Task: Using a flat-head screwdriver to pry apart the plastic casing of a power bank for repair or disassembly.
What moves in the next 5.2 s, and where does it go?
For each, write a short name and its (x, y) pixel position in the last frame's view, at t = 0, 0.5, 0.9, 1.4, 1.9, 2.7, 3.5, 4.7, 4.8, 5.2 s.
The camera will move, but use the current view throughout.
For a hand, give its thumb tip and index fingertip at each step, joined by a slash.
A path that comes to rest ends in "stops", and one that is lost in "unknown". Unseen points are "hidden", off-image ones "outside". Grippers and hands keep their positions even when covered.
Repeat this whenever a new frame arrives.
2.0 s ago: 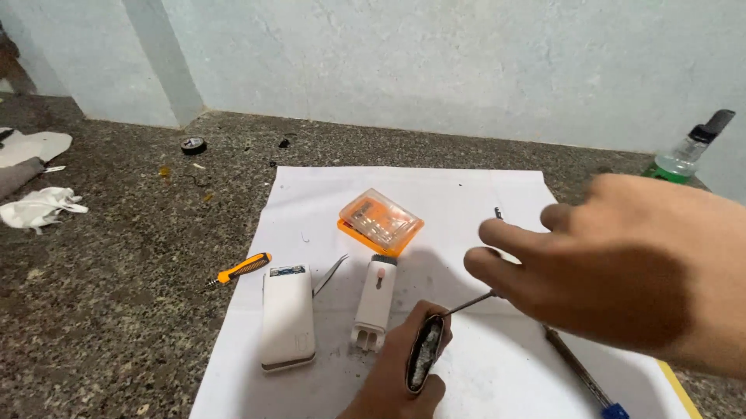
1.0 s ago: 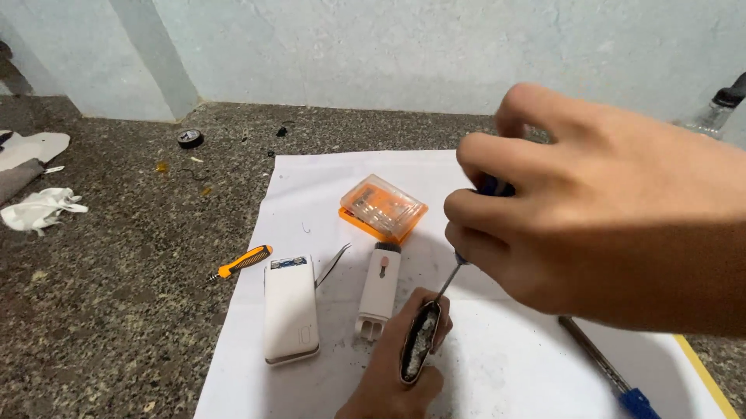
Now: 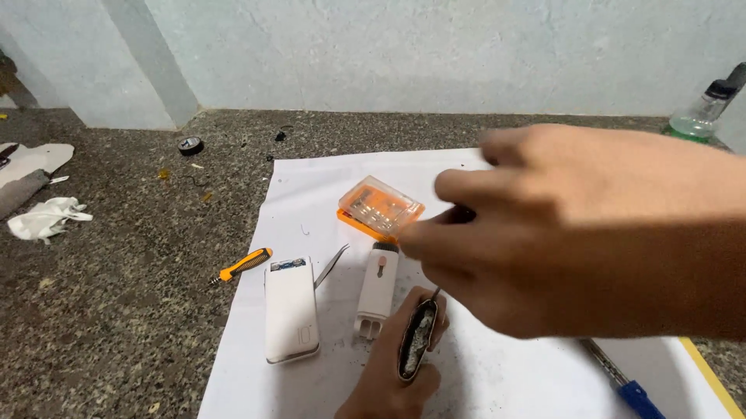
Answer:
blue-handled flat-head screwdriver: (448, 265) (462, 267) (462, 258) (447, 247) (447, 278) (450, 258) (464, 276) (443, 298) (454, 287) (447, 273)
left hand: (420, 372)/(437, 336) (422, 374)/(440, 334) (423, 373)/(441, 333) (425, 374)/(446, 332) (424, 376)/(445, 332) (416, 375)/(434, 334) (422, 379)/(438, 338) (435, 374)/(442, 333) (431, 380)/(446, 336) (423, 385)/(435, 347)
right hand: (432, 238)/(484, 259) (473, 206)/(492, 228) (470, 221)/(520, 233) (457, 178)/(503, 220) (432, 210)/(425, 207) (473, 242)/(502, 254) (489, 227)/(517, 244) (466, 262)/(528, 273) (497, 244)/(529, 261) (451, 235)/(503, 258)

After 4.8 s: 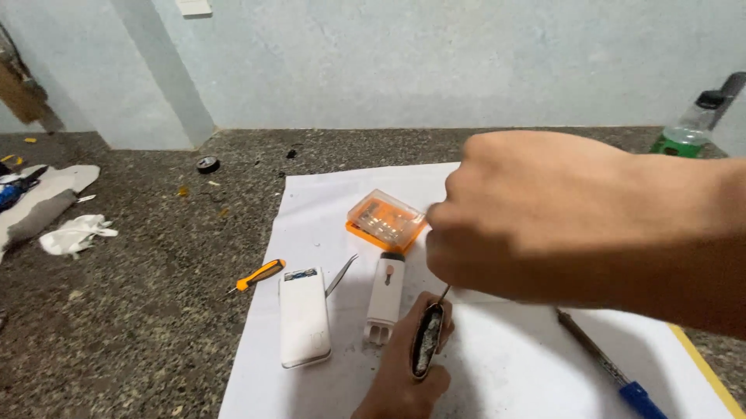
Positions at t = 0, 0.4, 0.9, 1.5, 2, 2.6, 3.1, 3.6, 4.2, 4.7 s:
rose-gold power bank with open end: (428, 341) (424, 343) (407, 332) (424, 339) (431, 346) (503, 379) (502, 383) (488, 372) (468, 364) (424, 407)
blue-handled flat-head screwdriver: (451, 282) (444, 267) (443, 262) (475, 269) (471, 286) (509, 249) (569, 303) (575, 307) (558, 331) (537, 385)
left hand: (435, 373)/(448, 332) (427, 376)/(437, 341) (415, 366)/(422, 330) (430, 372)/(442, 334) (433, 375)/(449, 336) (535, 359)/(536, 362) (508, 408)/(505, 355) (495, 395)/(498, 351) (473, 385)/(483, 338) (456, 398)/(438, 377)
right hand: (489, 242)/(517, 256) (447, 234)/(493, 253) (473, 224)/(491, 253) (534, 213)/(515, 241) (502, 258)/(523, 277) (512, 274)/(552, 284) (596, 242)/(614, 279) (581, 253)/(630, 287) (609, 303)/(600, 307) (575, 394)/(553, 370)

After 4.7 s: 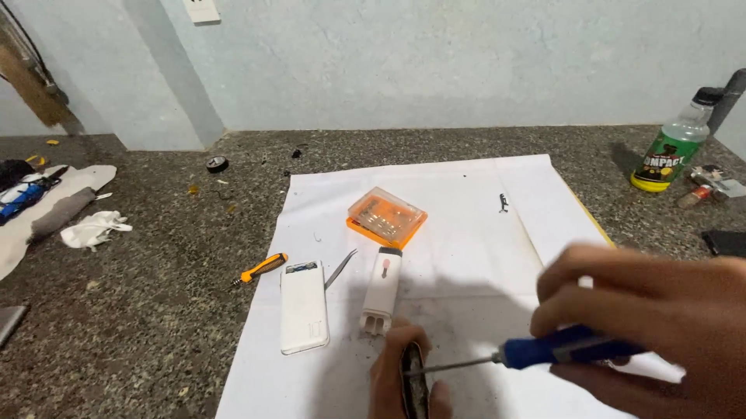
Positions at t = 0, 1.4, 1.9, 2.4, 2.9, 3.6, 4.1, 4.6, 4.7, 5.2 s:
rose-gold power bank with open end: (414, 381) (412, 351) (433, 366) (431, 354) (428, 351) (425, 348) (419, 359) (420, 313) (416, 315) (387, 378)
blue-handled flat-head screwdriver: (516, 355) (492, 308) (487, 313) (496, 319) (495, 318) (496, 321) (446, 298) (486, 318) (493, 321) (496, 384)
left hand: (444, 372)/(429, 354) (439, 332)/(443, 324) (466, 349)/(460, 353) (463, 344)/(469, 332) (457, 340)/(466, 322) (457, 339)/(460, 320) (456, 338)/(432, 335) (458, 335)/(438, 282) (452, 338)/(436, 289) (393, 398)/(386, 346)
right hand: (551, 362)/(531, 340) (556, 187)/(515, 270) (540, 222)/(536, 292) (539, 233)/(536, 307) (542, 238)/(538, 306) (546, 239)/(540, 311) (521, 259)/(454, 299) unknown

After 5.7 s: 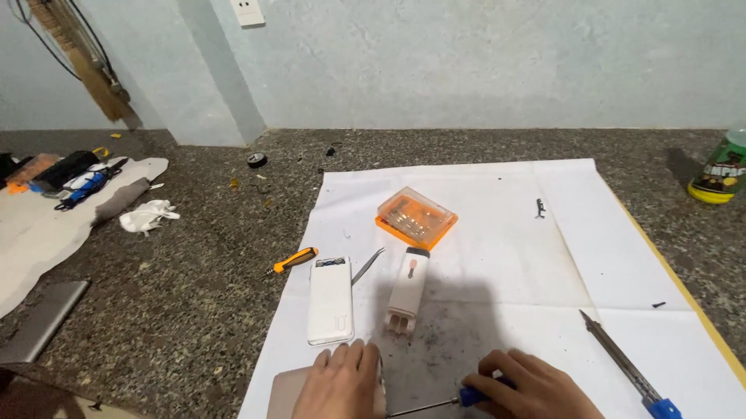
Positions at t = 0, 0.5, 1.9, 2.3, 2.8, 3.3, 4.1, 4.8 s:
blue-handled flat-head screwdriver: (469, 397) (468, 404) (475, 412) (467, 396) (470, 402) (476, 417) (471, 402) (473, 401)
left hand: (369, 390)/(369, 365) (374, 376)/(369, 369) (372, 378)/(366, 376) (372, 372)/(365, 377) (372, 372)/(366, 380) (373, 376)/(366, 378) (373, 370)/(365, 378) (371, 384)/(364, 376)
right hand: (477, 399)/(464, 379) (470, 404)/(472, 386) (488, 411)/(479, 387) (467, 403)/(468, 388) (475, 407)/(473, 384) (494, 418)/(493, 404) (471, 407)/(473, 385) (470, 400)/(475, 389)

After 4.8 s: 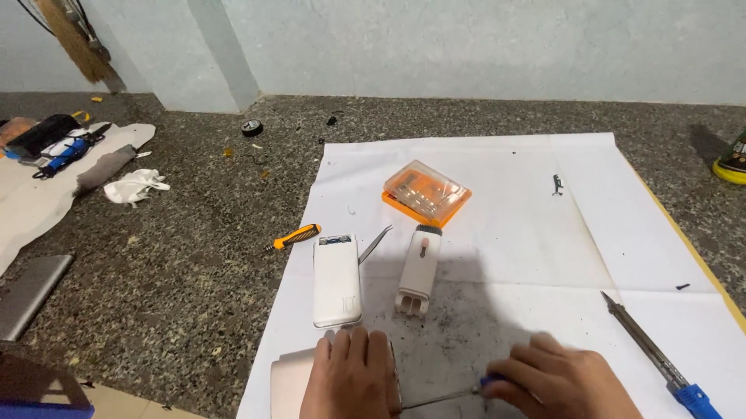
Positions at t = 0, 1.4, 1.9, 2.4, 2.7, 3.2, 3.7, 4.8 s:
rose-gold power bank with open end: (324, 385) (325, 385) (326, 386) (328, 386) (325, 386) (326, 387) (327, 389) (429, 313)
blue-handled flat-head screwdriver: (490, 385) (486, 406) (490, 385) (492, 383) (487, 410) (490, 390) (492, 385) (548, 324)
left hand: (382, 367)/(375, 359) (382, 372)/(377, 359) (388, 364)/(378, 355) (391, 362)/(376, 356) (387, 361)/(376, 357) (389, 368)/(376, 355) (391, 369)/(377, 354) (427, 341)/(422, 309)
right hand: (487, 385)/(492, 373) (500, 399)/(495, 396) (495, 392)/(496, 374) (502, 394)/(498, 364) (492, 405)/(498, 400) (496, 388)/(497, 374) (496, 395)/(497, 369) (605, 319)/(583, 308)

